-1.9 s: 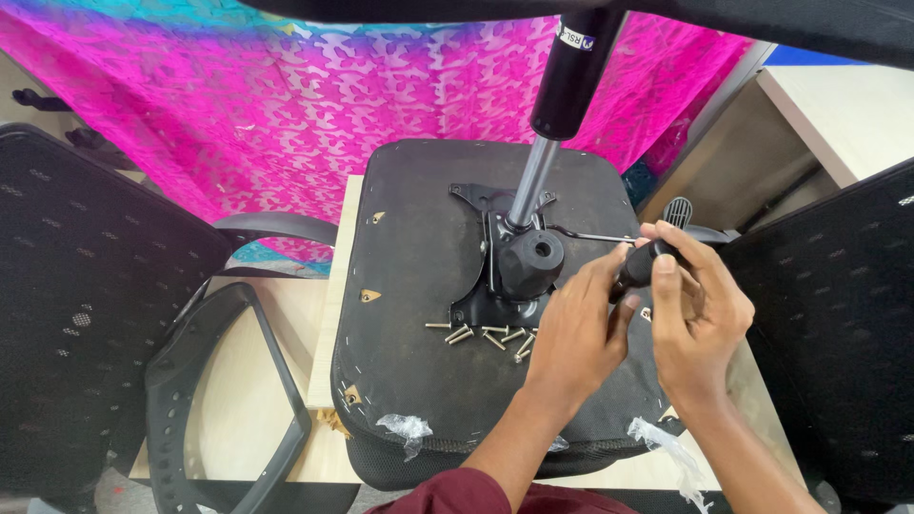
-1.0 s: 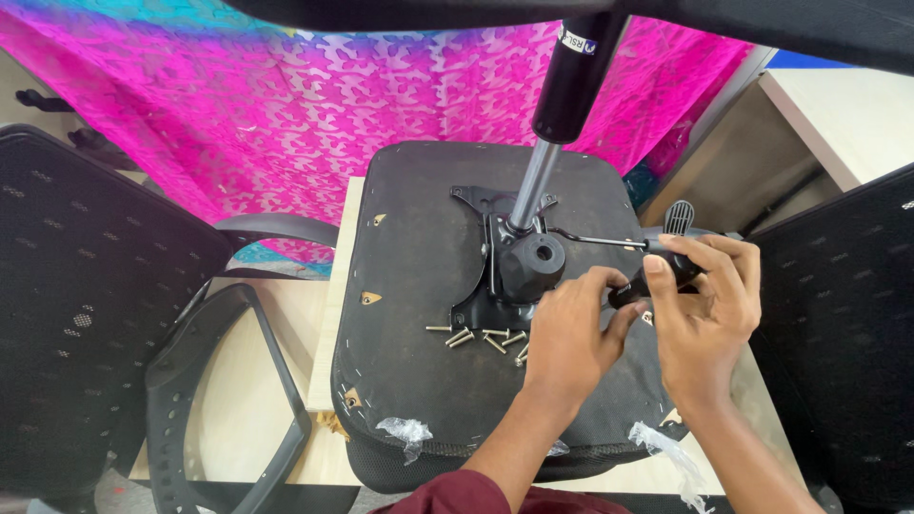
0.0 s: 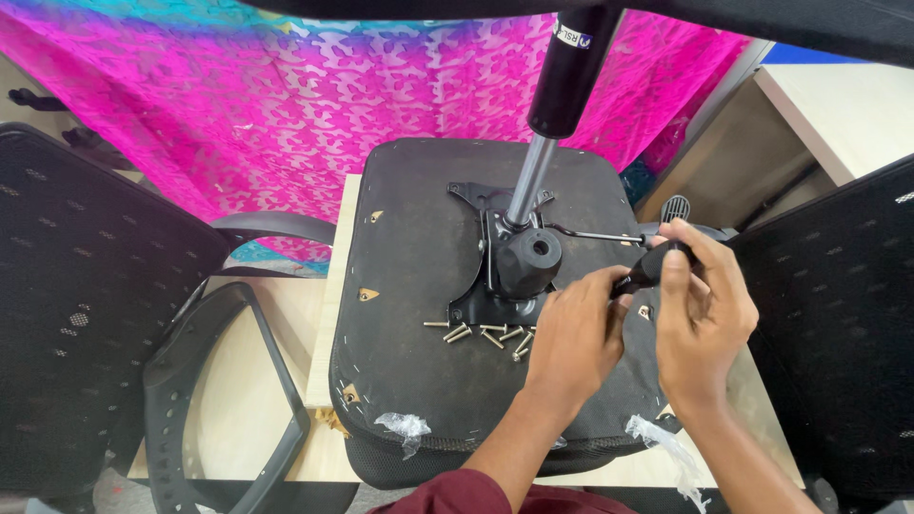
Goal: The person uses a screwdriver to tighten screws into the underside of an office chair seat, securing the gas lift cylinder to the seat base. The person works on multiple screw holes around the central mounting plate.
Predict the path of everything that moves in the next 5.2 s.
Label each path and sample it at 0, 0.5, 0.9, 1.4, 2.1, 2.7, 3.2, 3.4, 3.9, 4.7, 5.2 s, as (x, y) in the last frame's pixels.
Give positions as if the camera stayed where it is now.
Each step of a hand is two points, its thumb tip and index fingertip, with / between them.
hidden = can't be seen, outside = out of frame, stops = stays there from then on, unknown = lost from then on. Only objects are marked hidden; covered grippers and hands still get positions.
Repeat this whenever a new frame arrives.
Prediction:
right hand: (675, 259)/(674, 233) (658, 243)/(668, 220) (663, 245)/(673, 221) (650, 246)/(666, 222) (666, 262)/(670, 235) (653, 249)/(664, 230) (647, 250)/(661, 229) (667, 261)/(664, 234) (668, 262)/(668, 239) (653, 248)/(661, 231) (654, 246)/(663, 225)

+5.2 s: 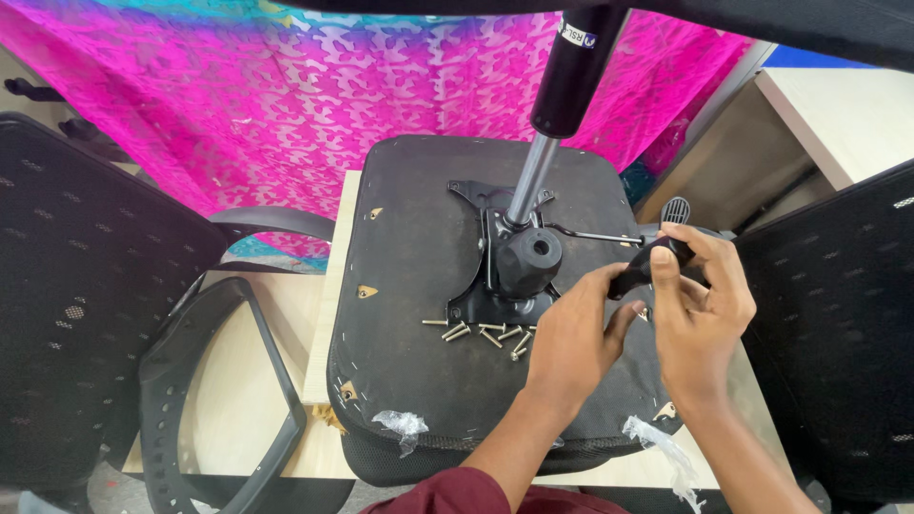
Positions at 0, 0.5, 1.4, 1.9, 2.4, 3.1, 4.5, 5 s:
black-handled screwdriver: (636, 274) (637, 274) (635, 279) (644, 291) (627, 270) (586, 238) (504, 254) (501, 248)
silver screw: (434, 321) (434, 321) (434, 321) hidden hidden (452, 302) stops
left hand: (641, 307)/(622, 269) (630, 294)/(619, 270) (621, 307)/(605, 264) (455, 315)/(462, 303) (443, 331)/(441, 324) (455, 306)/(455, 292) (461, 312)/(453, 299) (464, 314)/(456, 304)
right hand: (657, 247)/(666, 226) (650, 245)/(672, 233) (644, 244)/(684, 237) (653, 244)/(674, 261) (661, 220)/(672, 231) (627, 193)/(628, 200) (496, 217)/(518, 210) (489, 207)/(529, 193)

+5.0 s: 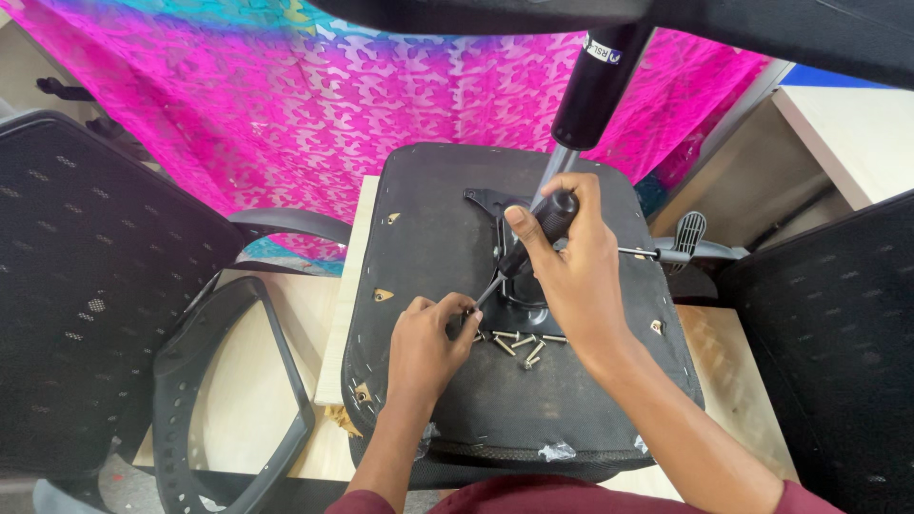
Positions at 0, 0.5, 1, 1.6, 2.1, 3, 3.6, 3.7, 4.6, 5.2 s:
black-handled screwdriver: (518, 253) (510, 256) (499, 259) (490, 259) (493, 262) (497, 265) (500, 267) (500, 262) (490, 262) (489, 262)
right hand: (509, 212)/(548, 200) (493, 223)/(532, 187) (476, 245)/(485, 211) (492, 240)/(480, 195) (491, 238)/(485, 200) (485, 238)/(482, 202) (486, 233)/(486, 201) (513, 230)/(498, 193) (495, 245)/(487, 198) (480, 237)/(472, 197)

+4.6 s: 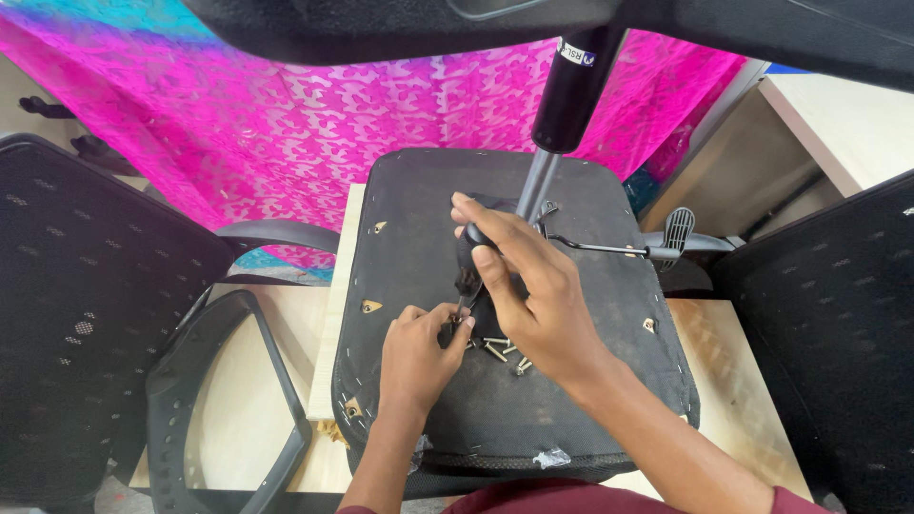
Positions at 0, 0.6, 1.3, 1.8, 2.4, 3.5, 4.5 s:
left hand: (470, 324)/(461, 310) (470, 324)/(463, 314) (473, 327)/(465, 317) (474, 327)/(465, 317) (473, 326)/(466, 316) (469, 327)/(459, 315) (489, 291)/(460, 269)
right hand: (474, 254)/(464, 207) (461, 246)/(450, 206) (453, 253)/(453, 221) (481, 249)/(465, 212) (456, 257)/(461, 222) (457, 250)/(461, 212) (480, 243)/(463, 207)

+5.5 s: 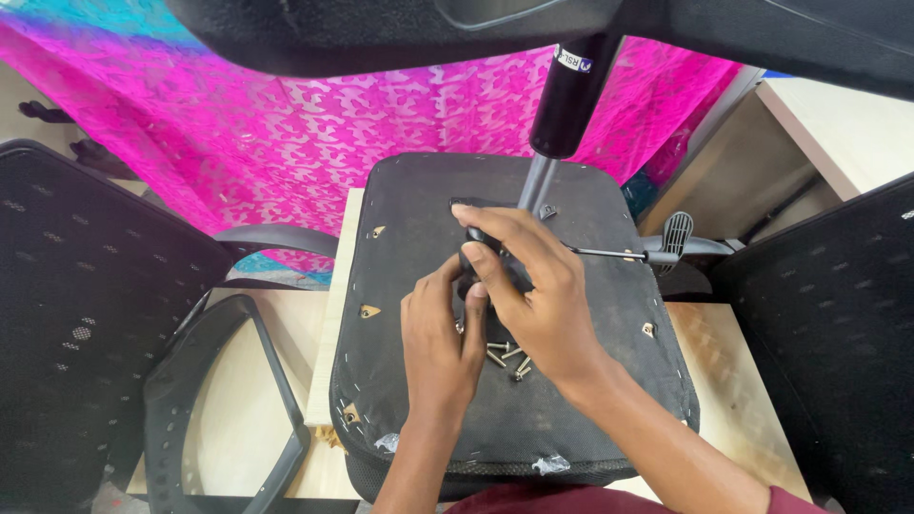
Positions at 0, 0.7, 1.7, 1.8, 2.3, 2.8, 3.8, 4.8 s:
right hand: (470, 251)/(465, 217) (477, 254)/(466, 212) (461, 264)/(451, 223) (469, 268)/(458, 222) (455, 270)/(451, 232) (460, 269)/(455, 231) (465, 261)/(460, 223) (475, 267)/(462, 223)

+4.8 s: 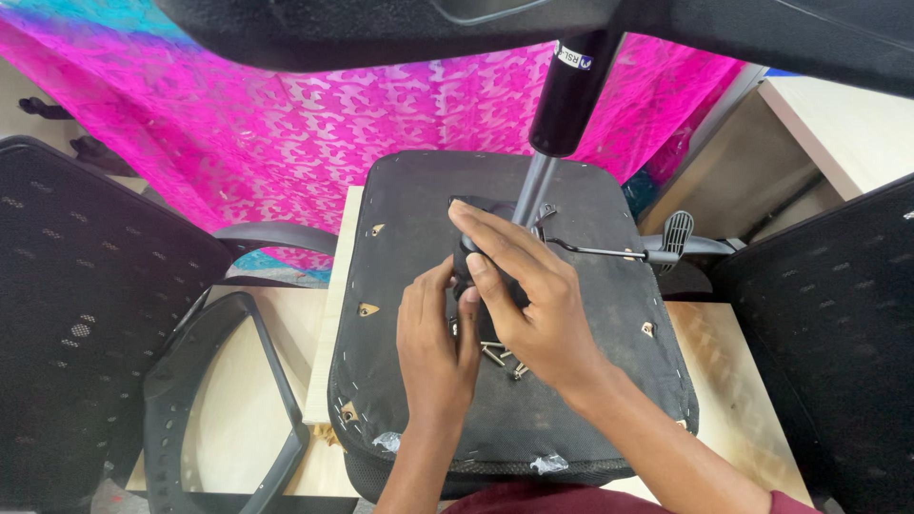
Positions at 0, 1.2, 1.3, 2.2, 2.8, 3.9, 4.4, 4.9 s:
right hand: (475, 266)/(462, 222) (454, 271)/(450, 232) (458, 270)/(451, 230) (459, 270)/(449, 227) (473, 263)/(458, 230) (473, 262)/(464, 233) (483, 266)/(470, 232) (468, 267)/(466, 232)

